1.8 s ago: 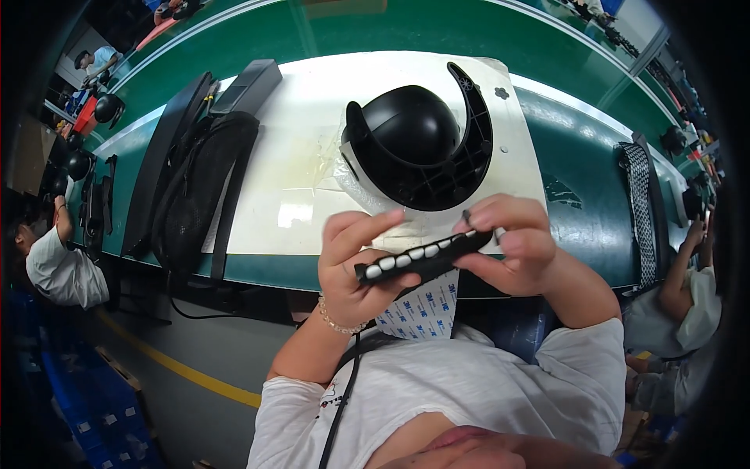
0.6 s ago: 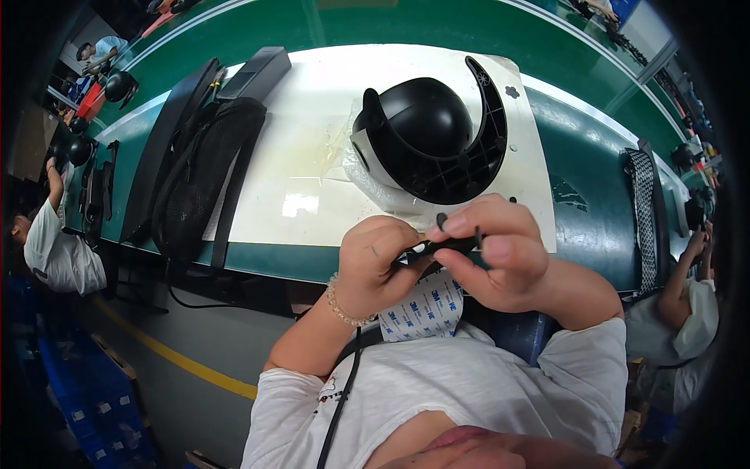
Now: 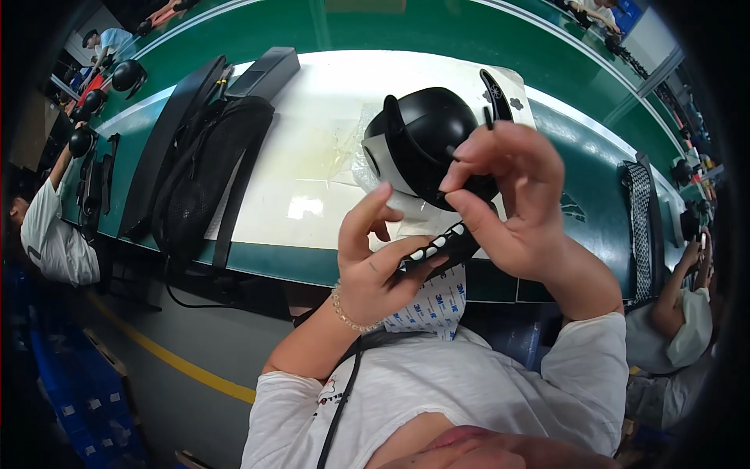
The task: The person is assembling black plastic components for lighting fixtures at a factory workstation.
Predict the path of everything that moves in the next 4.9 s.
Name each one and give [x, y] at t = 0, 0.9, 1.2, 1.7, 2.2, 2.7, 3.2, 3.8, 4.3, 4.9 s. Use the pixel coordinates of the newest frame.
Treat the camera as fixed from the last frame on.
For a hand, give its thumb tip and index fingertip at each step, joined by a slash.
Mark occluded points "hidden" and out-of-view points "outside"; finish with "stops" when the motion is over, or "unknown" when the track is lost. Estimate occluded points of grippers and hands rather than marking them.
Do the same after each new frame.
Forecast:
black adhesive pad sheet with 3M backing: [436, 260] [438, 250] [439, 246] [432, 251] [444, 244] [442, 244] [438, 247] [429, 238] [430, 187] [420, 198]
black round fixture with crescent base: [434, 141] [429, 141] [422, 149] [413, 142] [439, 145] [440, 142] [450, 90] [500, 21] [539, 31] [539, 31]
left hand: [431, 253]/[428, 235] [439, 244]/[430, 228] [437, 244]/[429, 231] [436, 243]/[428, 229] [433, 242]/[420, 229] [426, 242]/[416, 227] [423, 250]/[412, 230] [410, 234]/[403, 206] [422, 171]/[418, 138] [408, 188]/[407, 167]
right hand: [459, 198]/[492, 117] [465, 202]/[483, 147] [425, 129]/[438, 34] [437, 142]/[406, 105] [509, 90]/[503, 92] [506, 112]/[505, 93] [506, 42]/[487, 48] [501, 54]/[503, 47] [474, 174]/[472, 134] [458, 175]/[446, 149]

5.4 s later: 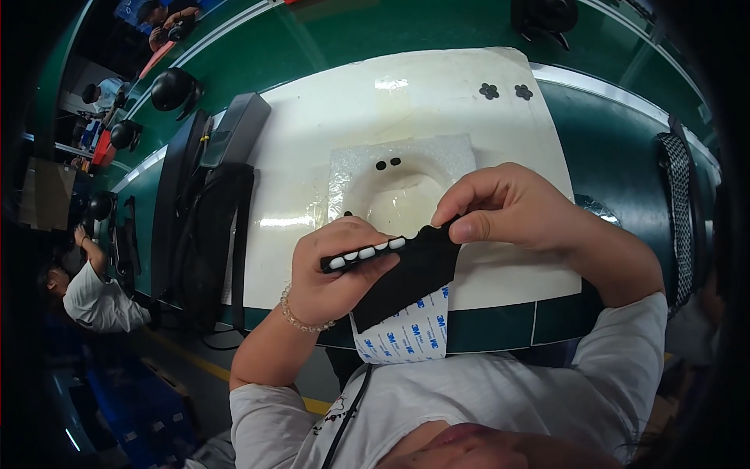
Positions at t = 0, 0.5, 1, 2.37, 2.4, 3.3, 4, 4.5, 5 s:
black adhesive pad sheet with 3M backing: [404, 276] [406, 276] [404, 274] [407, 286] [407, 287] [405, 285] [406, 283] [406, 289] [409, 290]
left hand: [391, 261]/[388, 241] [393, 261]/[392, 239] [397, 257]/[394, 235] [410, 264]/[417, 242] [411, 265]/[417, 242] [407, 260]/[406, 236] [412, 260]/[410, 235] [420, 265]/[416, 241] [421, 263]/[413, 244]
right hand: [454, 237]/[437, 220] [475, 167]/[452, 164] [462, 227]/[453, 176] [449, 249]/[437, 190] [449, 249]/[437, 190] [460, 236]/[447, 137] [453, 227]/[443, 215] [430, 245]/[422, 235] [426, 249]/[416, 238]

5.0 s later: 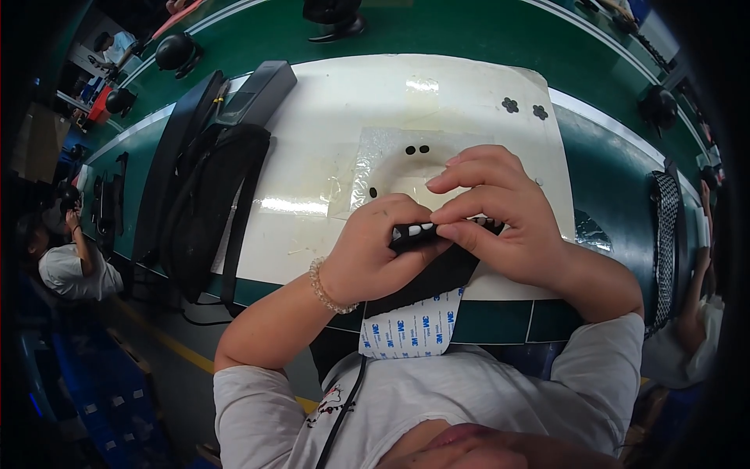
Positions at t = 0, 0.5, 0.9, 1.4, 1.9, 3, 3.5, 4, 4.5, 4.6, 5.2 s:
black adhesive pad sheet with 3M backing: [428, 272] [428, 266] [427, 274] [433, 275] [422, 322] [409, 308] [411, 310] [404, 320] [415, 296] [419, 297] [423, 284]
black round fixture with crescent base: [334, 13] [334, 13] [334, 13] outside [452, 218] [435, 176] stops
left hand: [440, 248]/[435, 228] [438, 244]/[434, 222] [436, 252]/[441, 232] [444, 257]/[449, 242] [437, 312]/[450, 298] [406, 287]/[389, 280] [418, 297]/[414, 287] [420, 299]/[399, 291] [422, 291]/[407, 287] [426, 291]/[416, 287] [438, 267]/[426, 257]
right hand: [451, 233]/[446, 220] [487, 191]/[464, 141] [410, 65]/[404, 56] [408, 26]/[413, 23] [520, 105]/[492, 115] [446, 290]/[451, 286] [463, 299]/[459, 245] [452, 308]/[474, 337] [501, 243]/[550, 177] [499, 216]/[533, 123] [494, 231]/[489, 176]

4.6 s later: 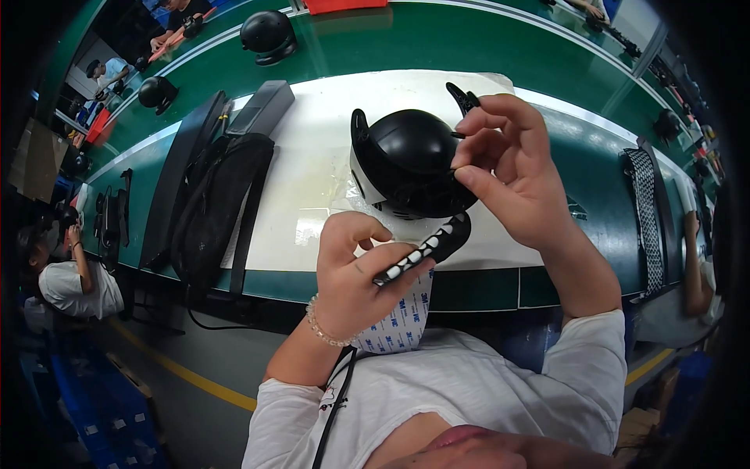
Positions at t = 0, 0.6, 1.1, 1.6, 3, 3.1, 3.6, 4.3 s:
left hand: [418, 258]/[408, 252] [427, 239]/[414, 228] [426, 237]/[413, 229] [428, 235]/[415, 226] [424, 236]/[414, 224] [425, 237]/[415, 225] [424, 234]/[413, 223] [426, 269]/[414, 244]
right hand: [468, 179]/[478, 100] [466, 193]/[449, 138] [484, 201]/[503, 127] [471, 205]/[479, 166] [496, 165]/[494, 158] [496, 163]/[494, 157] [492, 175]/[497, 163] [465, 268]/[470, 230]

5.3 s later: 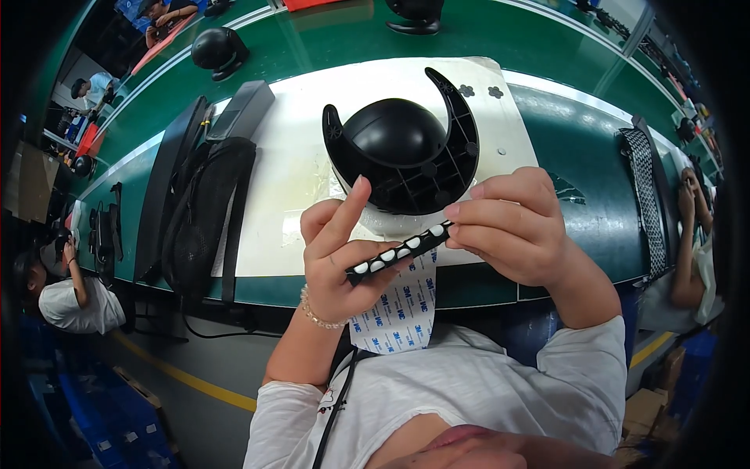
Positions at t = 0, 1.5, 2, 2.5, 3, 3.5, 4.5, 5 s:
black adhesive pad sheet with 3M backing: [402, 265] [404, 259] [401, 254] [405, 250] stops
black round fixture with crescent base: [400, 149] [395, 150] [365, 159] [377, 156] [342, 164] [378, 156] [393, 147] [437, 114]
left hand: [404, 259]/[394, 243] [412, 252]/[392, 241] [414, 244]/[394, 236] [414, 243]/[395, 237] [418, 245]/[396, 242] [418, 244]/[395, 241] [406, 240]/[384, 236] [405, 247]/[387, 239]
right hand: [465, 241]/[464, 230] [439, 240]/[444, 223] [411, 196]/[392, 123] [415, 182]/[385, 94] [366, 128]/[336, 62] [455, 70]/[455, 59] [467, 102]/[459, 86] [472, 57]/[455, 67]

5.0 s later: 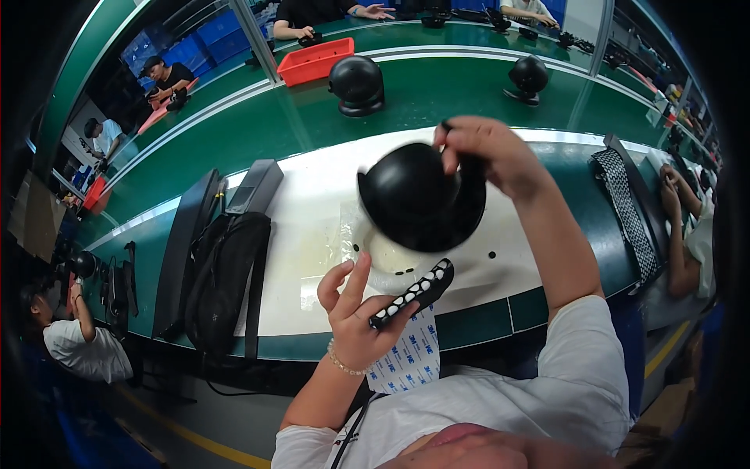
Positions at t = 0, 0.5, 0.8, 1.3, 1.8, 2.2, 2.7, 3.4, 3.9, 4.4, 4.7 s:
black round fixture with crescent base: [422, 195] [433, 75] [453, 84] [462, 87] [484, 86] stops
black round fixture with crescent base: [356, 83] [356, 83] [356, 83] [356, 83] [419, 67] [430, 61] [387, 173] [391, 220] stops
right hand: [448, 135]/[436, 144] [451, 103]/[451, 98] [461, 116]/[462, 109] [458, 119]/[461, 121] [396, 116]/[400, 100] [423, 99]/[421, 86] [443, 125]/[429, 118] [443, 296]/[440, 268] [452, 280]/[451, 267] [453, 286]/[457, 262] [449, 287]/[444, 276]

